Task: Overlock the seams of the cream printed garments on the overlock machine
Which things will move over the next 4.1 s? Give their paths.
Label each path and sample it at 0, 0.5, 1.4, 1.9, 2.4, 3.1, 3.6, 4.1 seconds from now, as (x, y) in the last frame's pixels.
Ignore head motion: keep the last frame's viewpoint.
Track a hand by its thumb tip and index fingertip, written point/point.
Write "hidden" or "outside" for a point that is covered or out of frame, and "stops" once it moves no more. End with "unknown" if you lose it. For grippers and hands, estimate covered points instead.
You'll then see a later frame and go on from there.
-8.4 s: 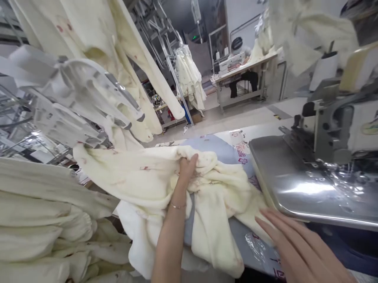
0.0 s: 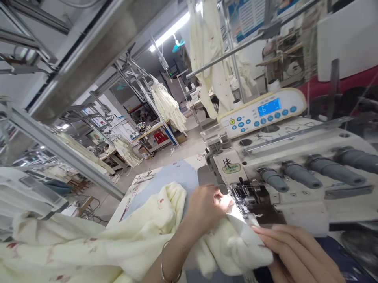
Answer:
cream printed garment: (148, 240) (160, 233) (126, 264) (134, 254) (143, 241) (135, 270) (134, 250) (140, 242)
left hand: (228, 201)/(219, 208) (227, 198)/(219, 203) outside (225, 232)/(244, 227) (217, 202)/(228, 207) (256, 278)/outside (221, 240)/(238, 227) (217, 222)/(235, 209)

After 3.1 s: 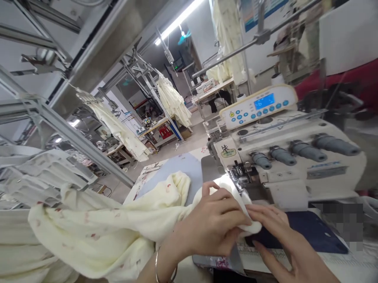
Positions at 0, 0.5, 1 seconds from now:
cream printed garment: (154, 222) (151, 213) (156, 206)
left hand: (242, 226)/(248, 231) (219, 209)/(233, 200) (216, 195)/(231, 186)

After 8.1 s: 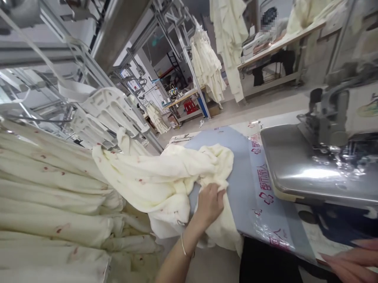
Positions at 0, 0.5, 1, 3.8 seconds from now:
cream printed garment: (174, 182) (181, 181) (183, 182) (206, 177)
left hand: (220, 188)/(220, 190) (244, 151)/(244, 145) (224, 242)/(207, 219) (369, 193)/outside

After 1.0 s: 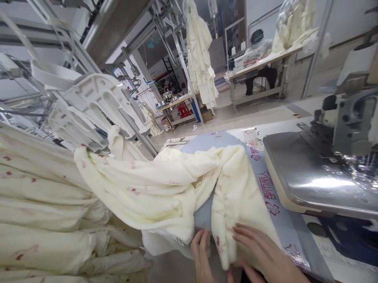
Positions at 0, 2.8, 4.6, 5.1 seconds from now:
cream printed garment: (183, 189) (223, 187) (239, 177) (235, 172)
left hand: (230, 257)/(210, 231) outside (345, 169)/(329, 167) (333, 175)/(360, 170)
right hand: (248, 248)/(233, 233) outside outside unknown

